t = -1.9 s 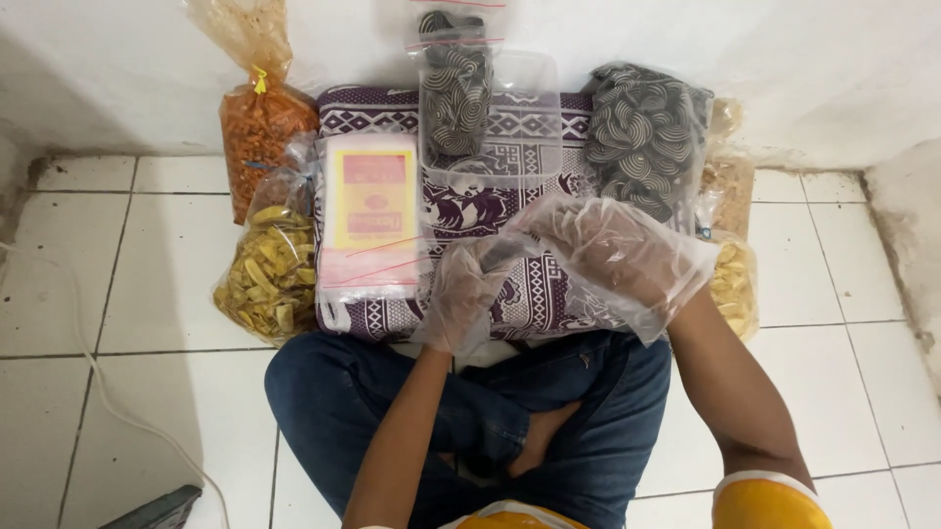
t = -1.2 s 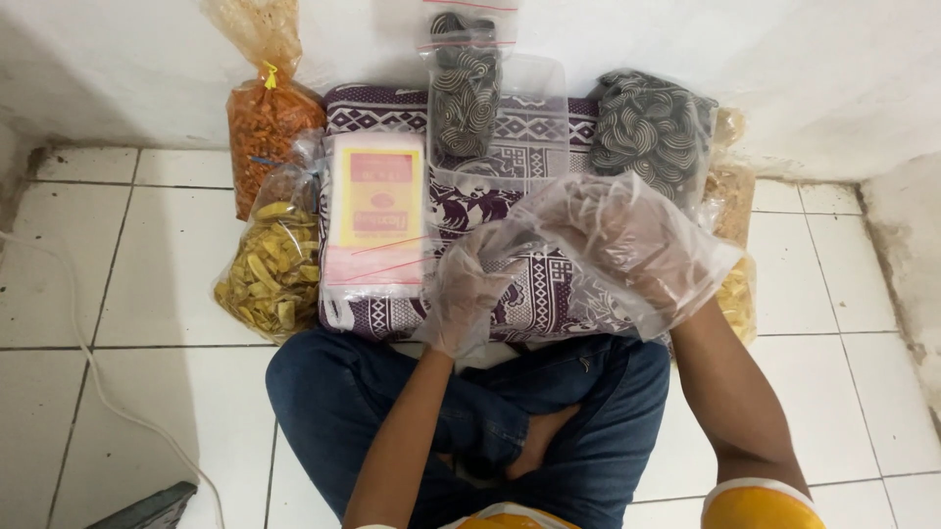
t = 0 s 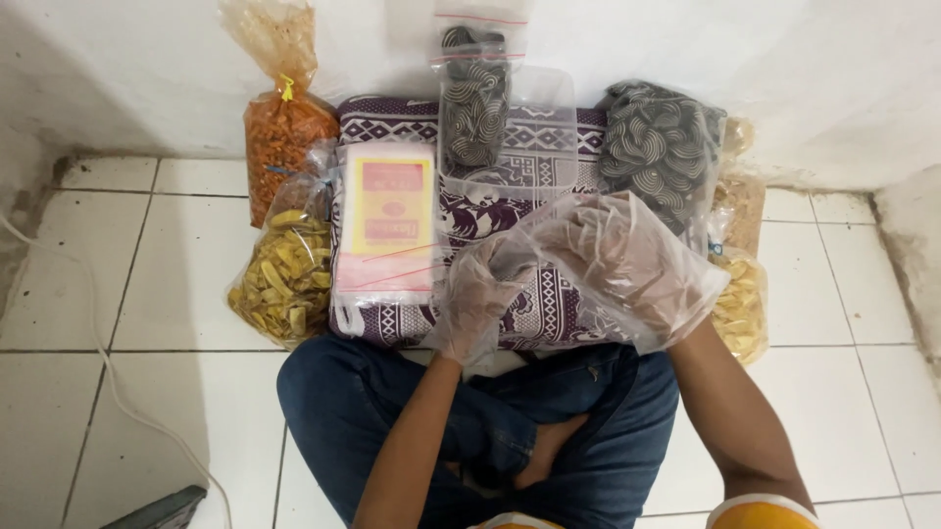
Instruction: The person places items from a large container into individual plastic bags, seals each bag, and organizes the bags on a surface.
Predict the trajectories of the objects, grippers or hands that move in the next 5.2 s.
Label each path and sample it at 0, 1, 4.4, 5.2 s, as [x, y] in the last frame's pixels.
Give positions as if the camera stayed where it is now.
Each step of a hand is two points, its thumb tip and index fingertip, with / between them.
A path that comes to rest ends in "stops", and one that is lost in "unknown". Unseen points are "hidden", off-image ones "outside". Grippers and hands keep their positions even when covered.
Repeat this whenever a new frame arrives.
left hand: [539, 271]/[514, 241] [505, 271]/[486, 263] [512, 273]/[487, 250] [506, 284]/[478, 250]
right hand: [552, 246]/[556, 229] [581, 244]/[580, 228] [607, 274]/[607, 261] [619, 261]/[636, 235]

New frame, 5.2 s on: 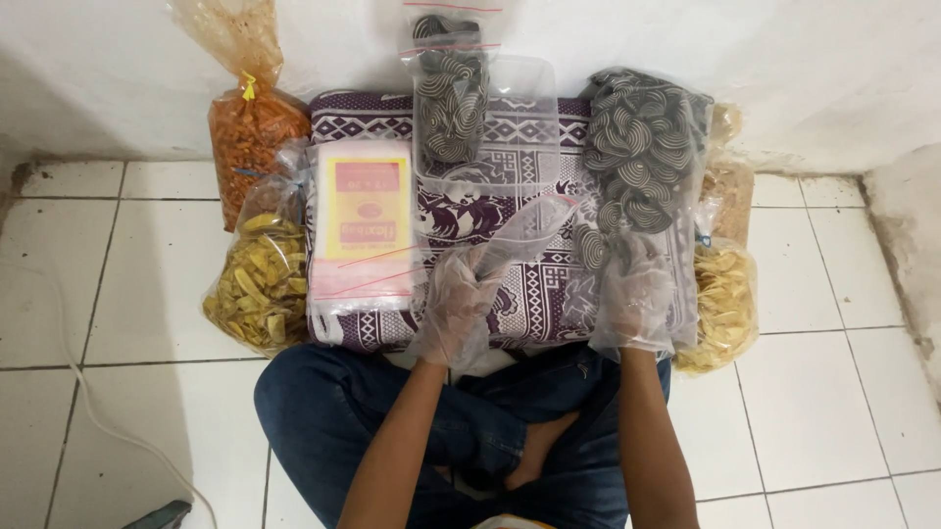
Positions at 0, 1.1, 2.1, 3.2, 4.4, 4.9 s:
clear zip bag with red seal: [523, 234] [524, 235] [527, 238] [520, 238] [528, 271] [528, 266]
handful of black striped crackers: [625, 250] [631, 270] [634, 290] [634, 317] [599, 268] [588, 268]
left hand: [490, 286]/[460, 252] [500, 270]/[480, 251] [499, 257]/[471, 244] [494, 271]/[457, 253] [512, 269]/[498, 271] [511, 282]/[509, 262]
right hand: [604, 260]/[621, 233] [625, 292]/[648, 280] [623, 306]/[637, 289] [619, 341]/[627, 338] [586, 289]/[592, 240] [580, 296]/[582, 260]

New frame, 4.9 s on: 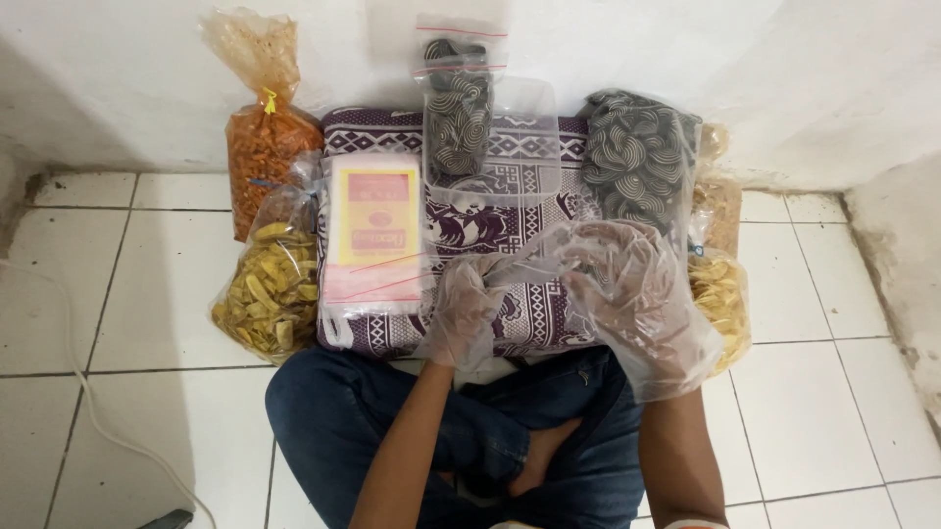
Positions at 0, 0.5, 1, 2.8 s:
clear zip bag with red seal: [526, 264] [527, 240] [532, 250] [536, 240]
handful of black striped crackers: [584, 262] [561, 237] [504, 272] [496, 273]
left hand: [511, 279]/[509, 261] [524, 294]/[495, 238] [520, 292]/[497, 259] [498, 280]/[502, 266]
right hand: [576, 288]/[578, 254] [569, 223]/[577, 201] [558, 243]/[564, 217] [630, 362]/[617, 340]

